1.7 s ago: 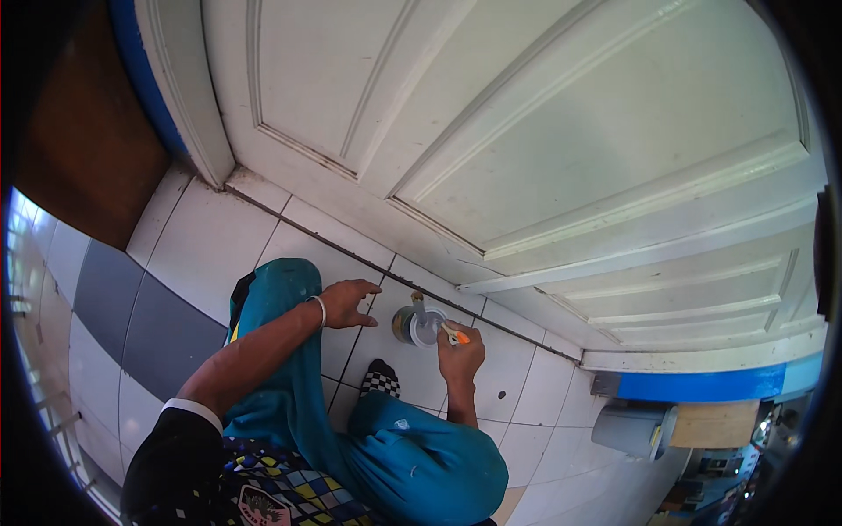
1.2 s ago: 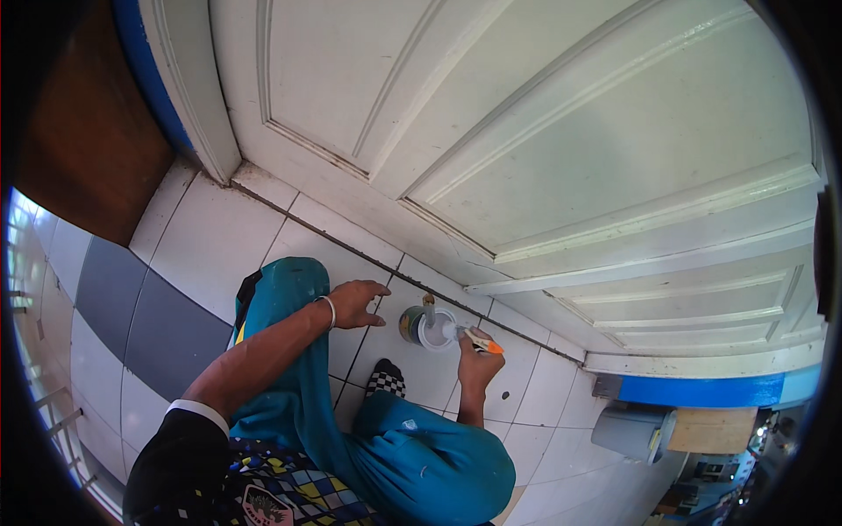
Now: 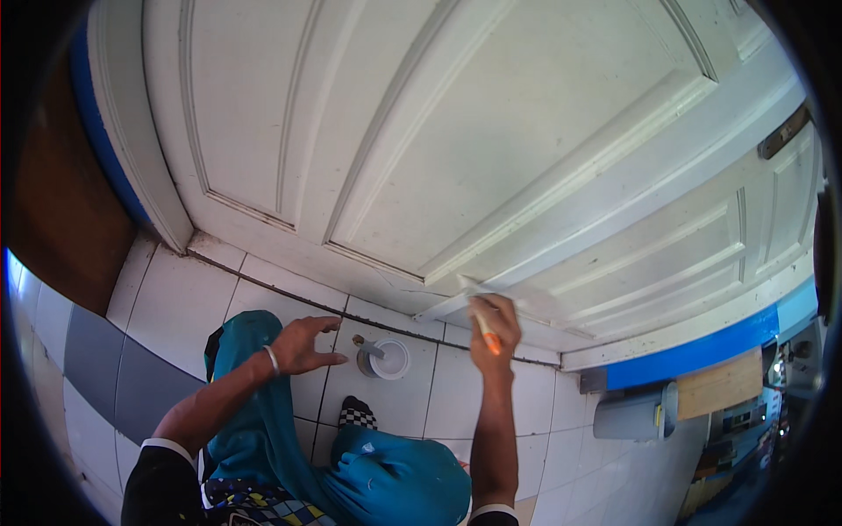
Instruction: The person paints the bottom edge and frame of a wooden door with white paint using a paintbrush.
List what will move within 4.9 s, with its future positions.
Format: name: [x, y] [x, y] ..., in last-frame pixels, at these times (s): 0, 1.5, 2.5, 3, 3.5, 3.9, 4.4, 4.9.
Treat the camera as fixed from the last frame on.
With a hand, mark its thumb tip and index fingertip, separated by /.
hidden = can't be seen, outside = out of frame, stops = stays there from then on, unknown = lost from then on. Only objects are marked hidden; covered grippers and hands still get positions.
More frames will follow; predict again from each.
paintbrush with orange-tipped handle: [480, 316] [466, 308] [586, 262] [673, 252] [443, 326] [518, 309] [469, 353] [467, 322]
left hand: [342, 358]/[337, 321] [290, 326]/[280, 308] [288, 327]/[279, 309] [285, 326]/[277, 308] [286, 326]/[277, 309] [286, 327]/[277, 308] [283, 330]/[274, 313] [266, 328]/[260, 314]
right hand: [476, 309]/[479, 299] [469, 304]/[461, 296] [578, 251]/[576, 246] [663, 222]/[674, 212] [442, 338]/[434, 320] [514, 305]/[515, 296] [460, 347]/[467, 343] [464, 314]/[471, 318]

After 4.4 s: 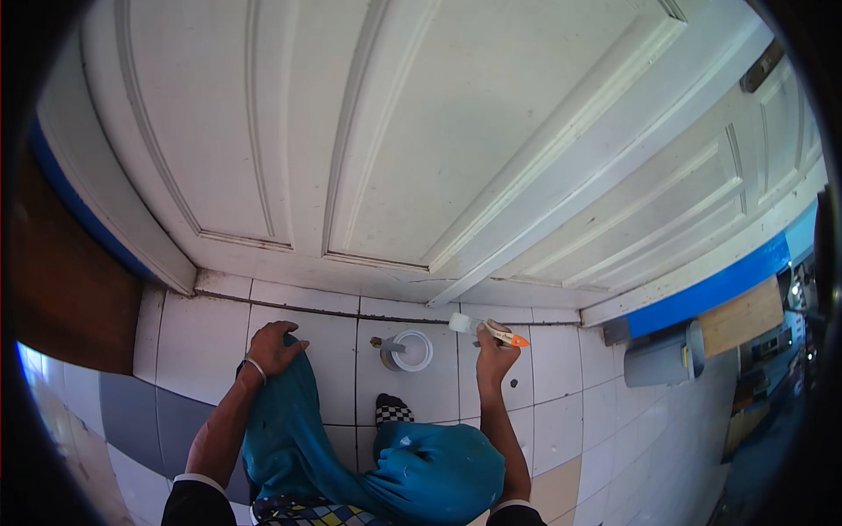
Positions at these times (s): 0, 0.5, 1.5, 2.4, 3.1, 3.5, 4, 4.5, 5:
paintbrush with orange-tipped handle: [488, 331] [481, 302] [422, 309] [417, 313] [437, 356] [424, 345] [443, 356] [436, 368] [440, 323]
left hand: [305, 346]/[293, 330] [289, 347]/[280, 335] [279, 343]/[272, 330] stops
right hand: [479, 327]/[485, 322] [476, 295]/[483, 297] [429, 303]/[439, 290] [420, 306]/[448, 285] [431, 359]/[437, 356] [422, 350]/[426, 343] [443, 356]/[447, 355] [442, 389]/[451, 380] [442, 340]/[450, 330]

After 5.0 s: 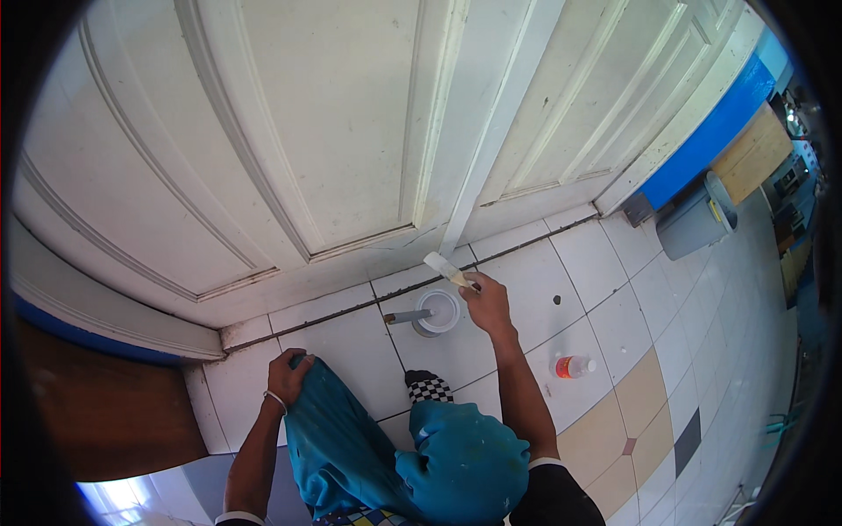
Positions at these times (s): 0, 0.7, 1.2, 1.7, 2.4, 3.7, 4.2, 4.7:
paintbrush with orange-tipped handle: [454, 274] [449, 261] [454, 260] [459, 274] [459, 256] [466, 225] [457, 242] [454, 262]
right hand: [462, 289]/[466, 276] [456, 274]/[454, 260] [460, 274]/[460, 260] [465, 296]/[469, 277] [464, 280]/[470, 261] [465, 260]/[471, 242] [467, 266]/[467, 252] [465, 280]/[466, 270]

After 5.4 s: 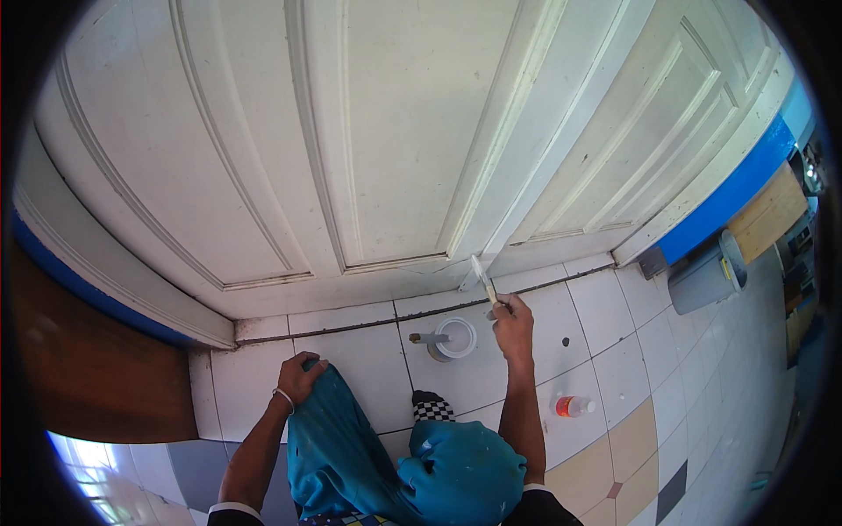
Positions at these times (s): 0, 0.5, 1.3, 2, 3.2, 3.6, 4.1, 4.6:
paintbrush with orange-tipped handle: [488, 284] [507, 262] [488, 273] [467, 298] [516, 360] [517, 384] [562, 360] [658, 320]
can of white paint with stirring stick: [453, 339] [453, 339] [453, 339] [453, 339] [453, 339] [465, 342] [510, 352] [508, 350]
right hand: [498, 305]/[496, 299] [504, 292]/[502, 281] [488, 302]/[487, 292] [478, 316]/[477, 307] [516, 382]/[516, 376] [518, 401]/[518, 398] [567, 384]/[571, 376] [693, 320]/[696, 303]

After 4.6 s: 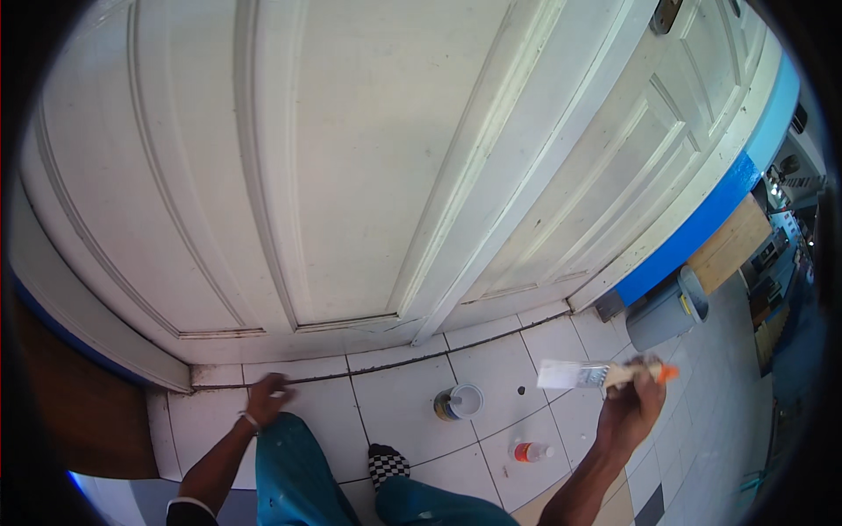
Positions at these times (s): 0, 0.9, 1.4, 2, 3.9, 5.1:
paintbrush with orange-tipped handle: [608, 375] [363, 392] [400, 397] [408, 373] [401, 379] [426, 365]
left hand: [292, 396]/[285, 383] [205, 420]/[181, 424] [200, 409]/[176, 413] [195, 405]/[174, 411] unknown
right hand: [644, 372]/[647, 355] [365, 385]/[365, 385] [402, 394]/[402, 390] [409, 367]/[410, 368] [404, 373]/[404, 370] [432, 366]/[435, 358]

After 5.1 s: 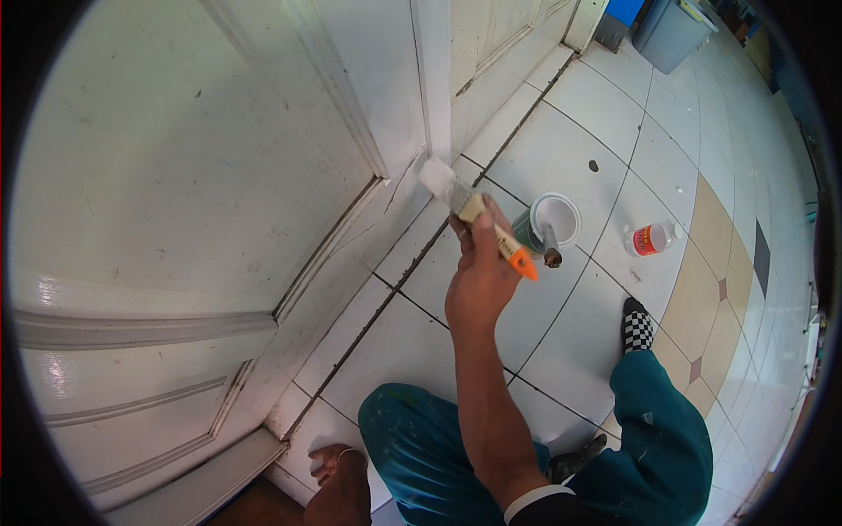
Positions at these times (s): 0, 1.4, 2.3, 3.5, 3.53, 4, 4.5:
paintbrush with orange-tipped handle: [476, 217] [463, 224] [455, 231] [456, 281] [453, 279] [425, 259] [449, 236]
right hand: [486, 215]/[479, 197] [454, 228]/[462, 205] [452, 227]/[455, 218] [485, 299]/[483, 296] [482, 299]/[481, 297] [422, 293]/[423, 275] [449, 257]/[452, 245]

